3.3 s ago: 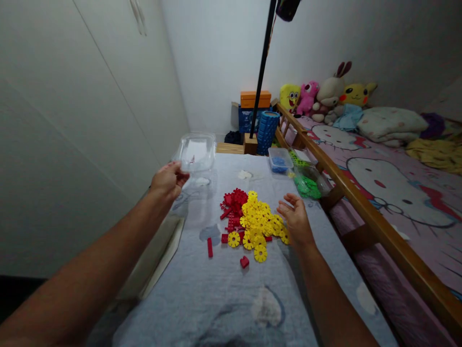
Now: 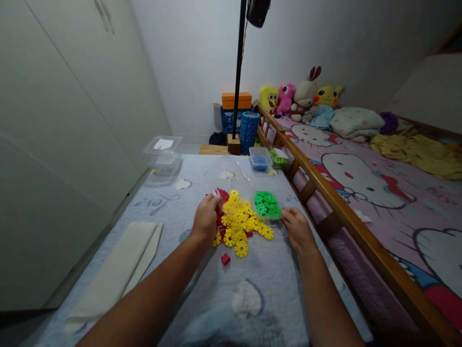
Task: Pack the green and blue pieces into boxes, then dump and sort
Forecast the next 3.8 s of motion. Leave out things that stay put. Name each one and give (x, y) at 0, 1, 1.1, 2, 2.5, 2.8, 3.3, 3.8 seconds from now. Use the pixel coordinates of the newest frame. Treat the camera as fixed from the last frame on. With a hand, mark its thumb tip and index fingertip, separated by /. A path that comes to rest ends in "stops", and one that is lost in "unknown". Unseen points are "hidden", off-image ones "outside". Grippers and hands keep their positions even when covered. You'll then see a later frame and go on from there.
clear plastic box: (266, 202) (235, 195) (231, 195) (239, 184) (226, 197) (219, 201) (214, 209) (198, 205)
clear plastic lid: (235, 183) (177, 202) (177, 203) (204, 197) (216, 198) (215, 199) (213, 205) (197, 201)
green snowflake pieces: (266, 204) (231, 199) (230, 201) (228, 214) stops
left hand: (222, 196)/(221, 201) (180, 219)/(180, 219) (180, 219)/(180, 219) (199, 212)/(200, 219) (212, 209)/(213, 207) (208, 208)/(209, 205) (202, 207)/(203, 205) (186, 211)/(183, 201)
right hand: (281, 210)/(286, 213) (240, 215)/(240, 211) (239, 220)/(236, 216) (256, 203)/(264, 196) (242, 216)/(244, 203) (239, 220)/(237, 211) (230, 222)/(235, 210) (226, 214)/(229, 205)

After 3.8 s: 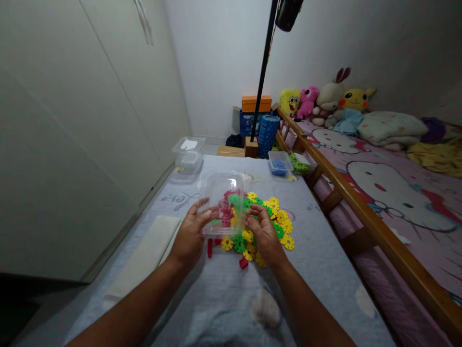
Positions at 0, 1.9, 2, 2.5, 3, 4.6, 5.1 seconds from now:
clear plastic box: (222, 206) (179, 187) (179, 187) (176, 188) stops
clear plastic lid: (222, 202) (178, 182) (178, 182) (174, 184) stops
clear plastic box: (300, 164) (300, 164) (300, 164) (300, 164) (300, 164) (302, 174) (300, 189)
clear lid with white label: (302, 159) (302, 159) (302, 159) (302, 159) (302, 159) (305, 168) (303, 183)
lime green gear pieces: (300, 166) (300, 166) (300, 166) (300, 166) (300, 166) (300, 176) (299, 192)
left hand: (211, 211)/(207, 200) (164, 185)/(164, 183) (164, 183)/(159, 180) (228, 209)/(228, 204) (226, 211)/(226, 206) (225, 214)/(226, 208) (225, 212)/(225, 204)
right hand: (249, 218)/(251, 208) (279, 219)/(281, 212) (279, 219)/(281, 212) (269, 212)/(267, 206) (293, 174)/(294, 173) (300, 181)/(306, 181) (301, 201)/(308, 204)

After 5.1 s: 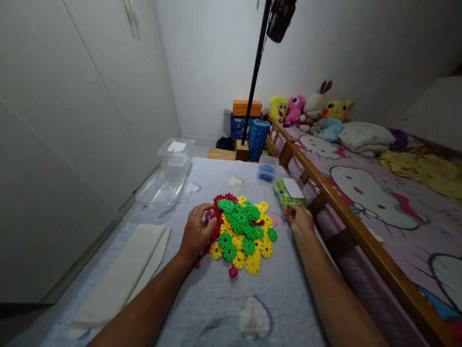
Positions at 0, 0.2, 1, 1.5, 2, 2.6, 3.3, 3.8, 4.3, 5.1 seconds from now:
clear plastic box: (289, 194) (279, 202) (261, 213) (251, 211) (264, 201) (271, 202) (286, 197) (286, 201) (287, 200) (234, 175)
clear lid with white label: (292, 188) (282, 196) (241, 206) (214, 209) (214, 208) (237, 193) (287, 193) (287, 197) (288, 196) (234, 172)
lime green gear pieces: (288, 197) (277, 204) (261, 216) (247, 219) (241, 252) stops
left hand: (215, 218)/(215, 209) (230, 226)/(233, 216) (244, 231)/(245, 230) (222, 232)/(224, 229) (221, 232)/(223, 230) (236, 224)/(239, 224) (279, 216)/(283, 214) (278, 207)/(275, 200) unknown
right hand: (290, 205)/(296, 207) (284, 213)/(293, 217) (266, 233)/(270, 236) (263, 236)/(261, 241) (270, 228)/(273, 233) (286, 209)/(292, 218) (301, 204)/(308, 205) (303, 208)/(307, 206) (299, 205)/(302, 209) (246, 182)/(251, 185)

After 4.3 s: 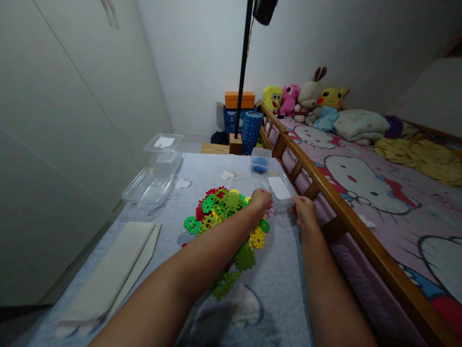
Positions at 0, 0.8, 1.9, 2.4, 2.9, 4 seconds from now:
clear plastic box: (279, 191) (223, 169) (146, 177) (148, 175) (144, 177) (144, 177)
clear lid with white label: (279, 187) (223, 165) (142, 171) stops
small translucent plastic tub: (261, 162) (261, 162) (261, 162) (261, 162) (259, 162) (260, 186)
translucent tub lid: (261, 155) (261, 155) (261, 155) (261, 155) (260, 156) (261, 181)
blue snowflake pieces: (260, 165) (260, 165) (260, 165) (260, 165) (258, 166) (259, 186)
right hand: (291, 196)/(294, 199) (236, 175)/(241, 178) (260, 193)/(263, 191) (266, 184)/(270, 183) (264, 164)/(267, 164) (276, 192)/(275, 192)

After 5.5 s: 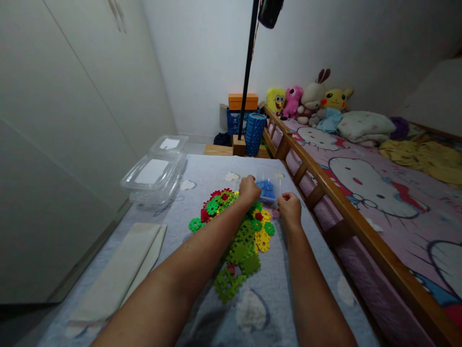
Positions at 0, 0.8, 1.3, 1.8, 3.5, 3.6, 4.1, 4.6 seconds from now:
small translucent plastic tub: (268, 192) (268, 191) (267, 188) (261, 189) (232, 186) (231, 186) (226, 188) (227, 171)
translucent tub lid: (269, 187) (270, 175) (202, 190) (199, 199) (222, 180) (222, 180) (225, 184) (226, 167)
blue snowflake pieces: (266, 191) (265, 191) (265, 190) (257, 194) (252, 223) stops
left hand: (255, 191)/(255, 181) (259, 189)/(258, 186) (198, 202)/(198, 206) (193, 213)/(195, 218) (214, 187)/(216, 187) (213, 188)/(215, 187) (215, 191)/(214, 185) (221, 187)/(212, 180)
right hand: (279, 199)/(280, 196) (277, 193)/(280, 197) (276, 202)/(273, 197) (278, 205)/(275, 190) (250, 200)/(246, 190) (247, 201)/(243, 191) (242, 198)/(238, 196) (238, 179)/(243, 183)

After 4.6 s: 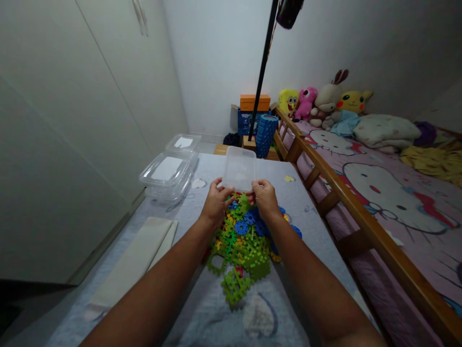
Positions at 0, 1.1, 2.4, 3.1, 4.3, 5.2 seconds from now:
green snowflake pieces: (226, 220) (226, 220) hidden (237, 226) (232, 245) (233, 248)
lime green gear pieces: (244, 256) (244, 256) (241, 254) (236, 248) (225, 200) (247, 206)
small translucent plastic tub: (240, 172) (209, 165) stops
translucent tub lid: (240, 168) (209, 159) stops
blue snowflake pieces: (260, 224) (260, 224) (234, 221) (246, 225) (223, 225) (262, 195)
yellow snowflake pieces: (274, 238) (274, 238) (274, 238) (274, 227) (246, 226) (247, 241)
red building pieces: (220, 207) (220, 207) (220, 207) (220, 207) (224, 236) (220, 241)
left hand: (233, 188)/(224, 180) (201, 163)/(202, 167) (233, 244)/(225, 207) (219, 268)/(213, 219) (224, 205)/(216, 187) (251, 218)/(246, 188)
right hand: (250, 180)/(254, 185) (296, 210)/(298, 207) (233, 216)/(235, 199) (268, 282)/(271, 228) (242, 204)/(239, 190) (240, 225)/(248, 197)

